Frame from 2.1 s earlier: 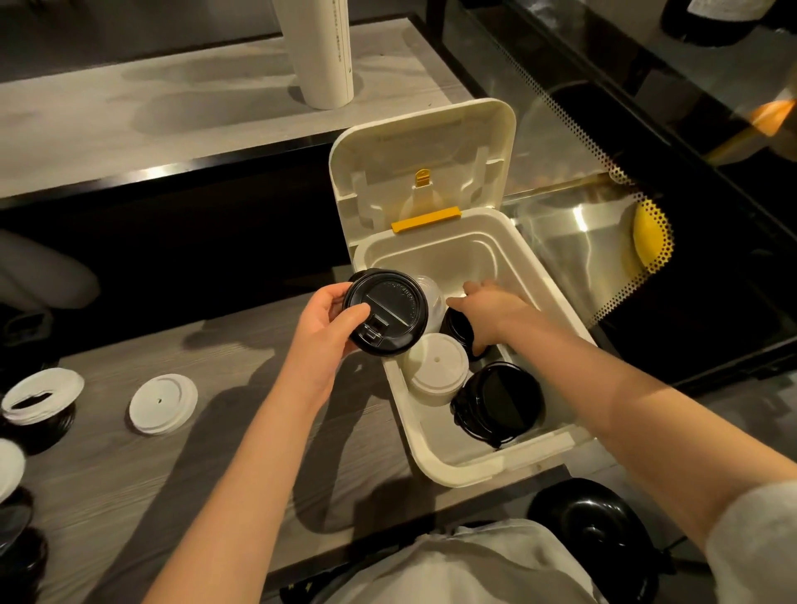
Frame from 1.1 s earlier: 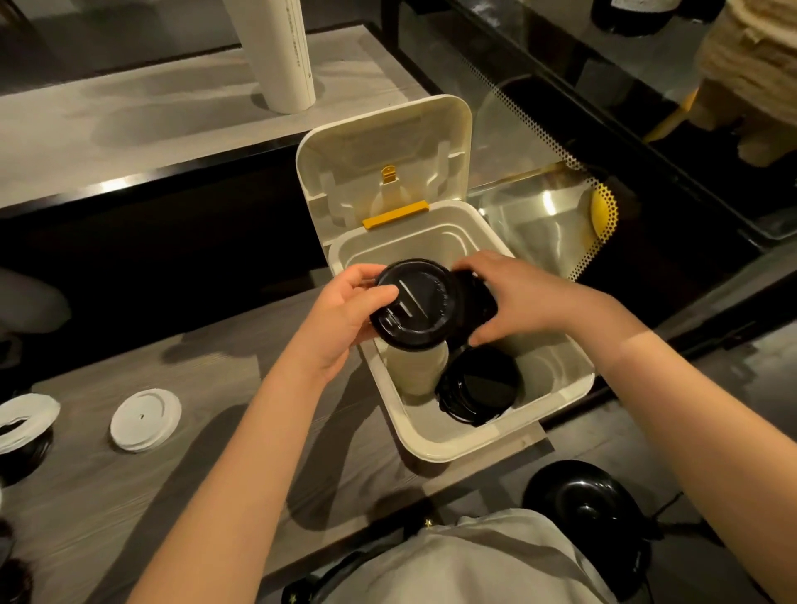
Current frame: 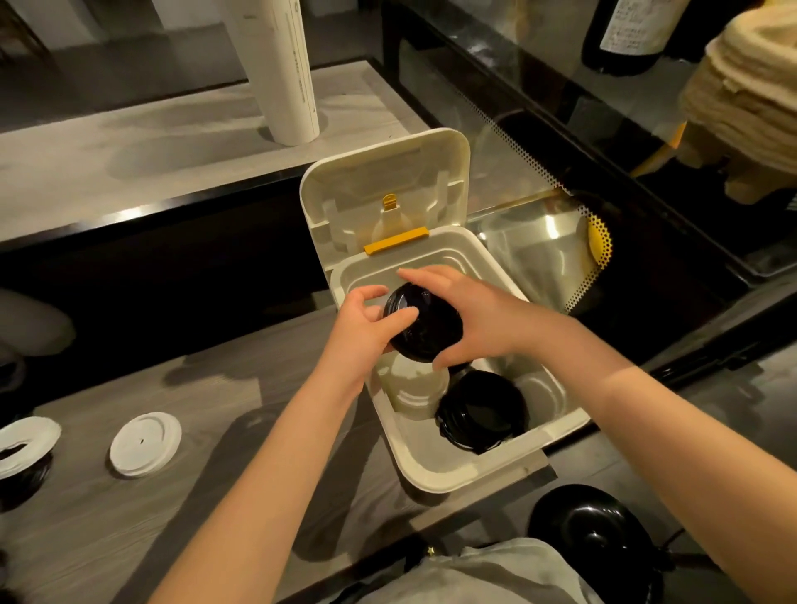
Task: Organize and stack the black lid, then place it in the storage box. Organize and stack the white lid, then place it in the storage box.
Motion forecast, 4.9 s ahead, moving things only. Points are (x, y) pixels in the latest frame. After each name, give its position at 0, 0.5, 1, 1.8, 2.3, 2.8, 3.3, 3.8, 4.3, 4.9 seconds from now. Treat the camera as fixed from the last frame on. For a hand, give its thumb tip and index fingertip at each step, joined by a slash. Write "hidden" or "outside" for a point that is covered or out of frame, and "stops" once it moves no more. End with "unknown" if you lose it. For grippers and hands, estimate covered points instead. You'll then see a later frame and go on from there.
black sip lid: (423, 323) (449, 317) (444, 334) (449, 328) stops
white cup lid: (146, 443) (146, 443) (146, 443) (125, 450) (113, 453) (119, 442) (13, 387) (196, 330) (410, 348) (408, 372)
white lid with open flap: (24, 446) (24, 446) (24, 446) (24, 446) (14, 444) (41, 437) (5, 392) (168, 335) (290, 325) (321, 318)
left hand: (412, 307)/(387, 285) (403, 325)/(395, 307) (402, 327)/(396, 313) (144, 389)/(130, 359) outside (29, 451)/outside outside (157, 370)/(136, 317) (308, 348)/(273, 308) (345, 341)/(312, 299)
right hand: (430, 365)/(398, 268) (463, 343)/(433, 292) (461, 357)/(432, 303) (190, 383)/(187, 334) (104, 476)/(127, 411) (103, 478)/(138, 406) (13, 411)/(75, 334) (204, 353)/(254, 274) (402, 377)/(420, 314) (412, 396)/(411, 355)

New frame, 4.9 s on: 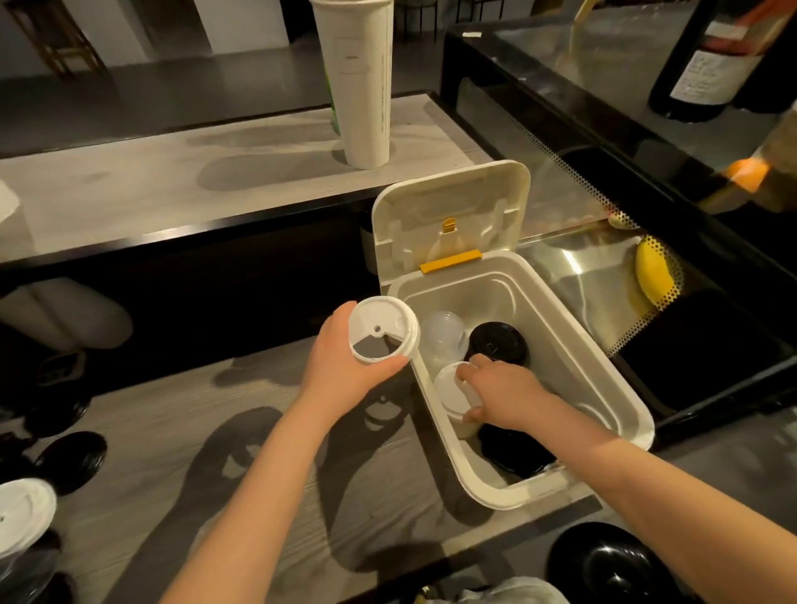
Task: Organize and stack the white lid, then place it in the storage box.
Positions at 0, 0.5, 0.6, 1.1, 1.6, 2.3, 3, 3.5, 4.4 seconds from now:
white lid with open flap: (382, 330) (447, 335) (459, 338) (464, 379) (467, 387) hidden hidden hidden hidden
white lid with straw hole: (17, 517) (17, 517) (17, 517) (17, 517) (17, 517) (17, 517) (4, 519) (18, 514) (14, 417)
clear plastic lid: (15, 584) (15, 584) (15, 584) (15, 584) (15, 584) (15, 584) (15, 584) (4, 583) (117, 424)
left hand: (411, 354)/(381, 312) (466, 371)/(437, 301) (475, 375)/(444, 298) (442, 371)/(418, 320) (441, 372)/(417, 320) (319, 383)/(299, 344) (3, 516)/outside outside (6, 423)/outside
right hand: (462, 413)/(460, 373) (461, 319)/(458, 302) (459, 335)/(460, 307) (466, 374)/(475, 360) (472, 376)/(473, 351) (376, 344)/(374, 309) (84, 485)/(99, 437) outside/(9, 550) (76, 460)/(128, 392)

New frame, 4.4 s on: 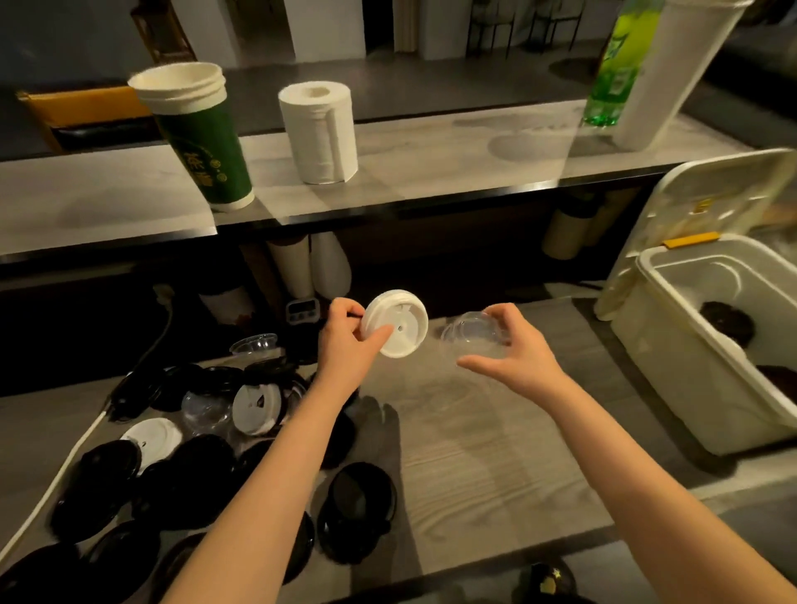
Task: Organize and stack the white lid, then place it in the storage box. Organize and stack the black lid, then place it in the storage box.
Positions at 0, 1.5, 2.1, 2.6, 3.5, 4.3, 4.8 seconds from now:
white lid with straw hole: (396, 324) (706, 269) (730, 335) (728, 347) (737, 346) stops
clear plastic lid: (476, 338) (694, 302) stops
black lid with tab: (360, 501) (360, 501) (360, 501) (360, 501) (360, 501) (355, 502) (419, 425)
left hand: (390, 327)/(364, 317) (679, 267)/(659, 260) (715, 316)/(678, 278) (712, 316)/(680, 277) (506, 377)/(470, 353) (340, 538)/(309, 480) (368, 548)/(342, 475)
right hand: (455, 360)/(478, 314) (718, 269)/(713, 238) (730, 333)/(726, 324) (720, 363)/(689, 332) (566, 353)/(544, 324) (356, 533)/(351, 453) (405, 454)/(425, 391)

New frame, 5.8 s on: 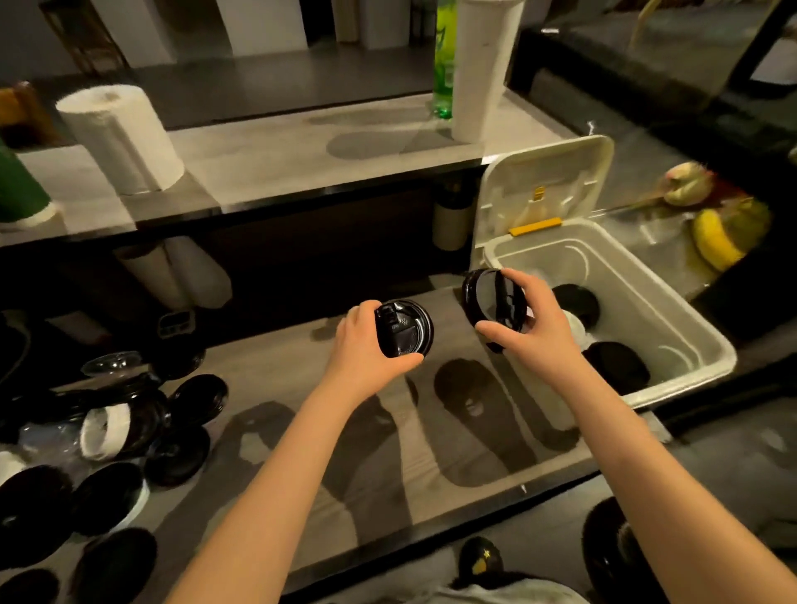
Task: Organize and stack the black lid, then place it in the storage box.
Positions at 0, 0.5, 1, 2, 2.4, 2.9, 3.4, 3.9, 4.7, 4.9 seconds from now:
black lid with tab: (494, 300) (614, 255) (636, 336) (645, 350) (645, 350) (645, 350) (645, 350) hidden hidden hidden
black sip lid: (403, 330) (489, 292) (528, 286) (589, 275) (571, 295) (569, 300) (569, 300) (569, 300) hidden hidden
left hand: (420, 352)/(381, 303) (517, 308)/(471, 267) (556, 304)/(513, 259) (576, 306)/(547, 252) (549, 303)/(514, 264) (548, 301)/(516, 262) (412, 316)/(382, 294) (203, 392)/(179, 372) (119, 430)/(84, 404) (110, 401)/(89, 388)
right hand: (476, 322)/(497, 270) (600, 278)/(601, 237) (629, 364)/(601, 316) (595, 269)/(590, 246) (579, 282)/(575, 277) (570, 275)/(560, 261) (447, 296)/(434, 269) (261, 365)/(262, 342) (202, 425)/(179, 376) (194, 425)/(181, 378)

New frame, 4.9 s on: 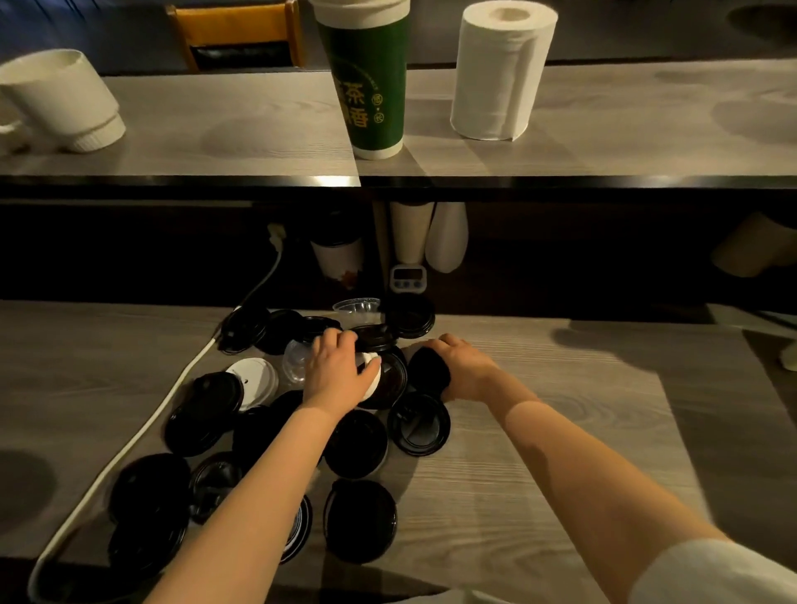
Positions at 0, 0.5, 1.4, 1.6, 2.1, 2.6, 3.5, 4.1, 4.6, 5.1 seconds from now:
black sip lid: (428, 370) (425, 333) (368, 356) (375, 368) hidden hidden hidden hidden hidden hidden
black sip lid: (418, 423) (418, 423) (427, 359) (410, 364) (327, 364) (305, 368) hidden hidden hidden hidden
black sip lid: (356, 443) (356, 443) (356, 443) (356, 443) (356, 443) (369, 438) (357, 378) (309, 405) (418, 375) (695, 360)
black lid with tab: (360, 519) (360, 519) (360, 519) (360, 519) (360, 519) (360, 519) (360, 519) (355, 521) (486, 432) outside
left hand: (377, 352)/(353, 330) (406, 323)/(408, 323) (362, 352)/(360, 341) (374, 353)/(383, 343) (312, 359)/(314, 347) (299, 359)/(282, 349) (334, 383)/(342, 361) (308, 408)/(288, 389) (414, 371)/(394, 351) (691, 354)/(661, 329)
right hand: (436, 399)/(422, 343) (422, 372)/(426, 295) (420, 376)/(428, 346) (408, 372)/(417, 335) (382, 397)/(385, 374) (365, 477)/(364, 419) (377, 423)/(371, 367) (364, 556)/(340, 483) (467, 460)/(489, 397) outside

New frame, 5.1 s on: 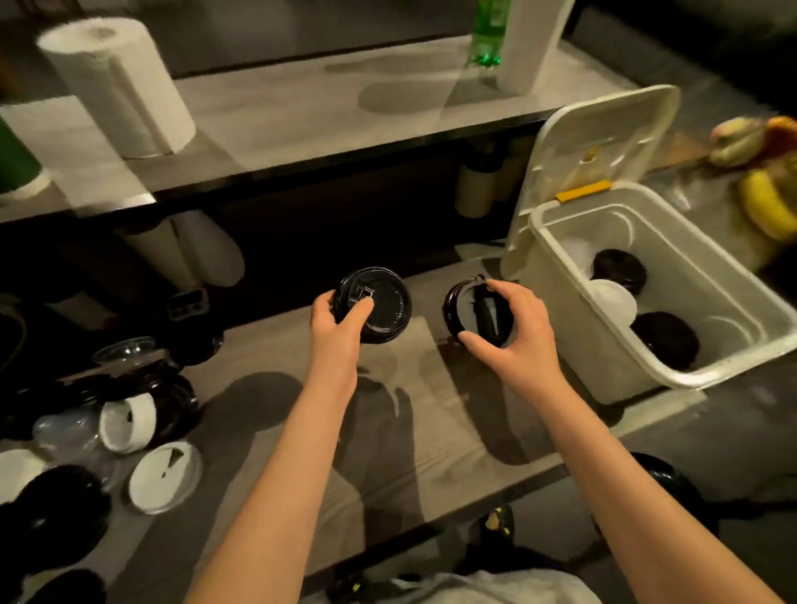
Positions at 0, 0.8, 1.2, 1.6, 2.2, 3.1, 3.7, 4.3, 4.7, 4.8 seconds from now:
black sip lid: (374, 304) (565, 260) (601, 255) (627, 254) (655, 244) (631, 265) (621, 266) (621, 266) (621, 266) hidden
black lid with tab: (479, 313) (689, 281) (665, 334) (676, 336) (676, 336) (676, 336) (676, 336) (676, 336) hidden hidden
left hand: (370, 300)/(351, 287) (552, 256)/(529, 248) (589, 251)/(560, 239) (615, 249)/(593, 235) (611, 263)/(595, 237) (607, 270)/(586, 257) (605, 249)/(586, 234) (416, 255)/(387, 229) (249, 351)/(228, 325) (209, 375)/(190, 352)
right hand: (459, 333)/(483, 284) (675, 301)/(672, 246) (662, 351)/(656, 319) (662, 247)/(650, 224) (637, 231)/(639, 229) (620, 267)/(607, 232) (614, 245)/(621, 227) (467, 249)/(458, 212) (305, 331)/(304, 309) (274, 357)/(274, 338)

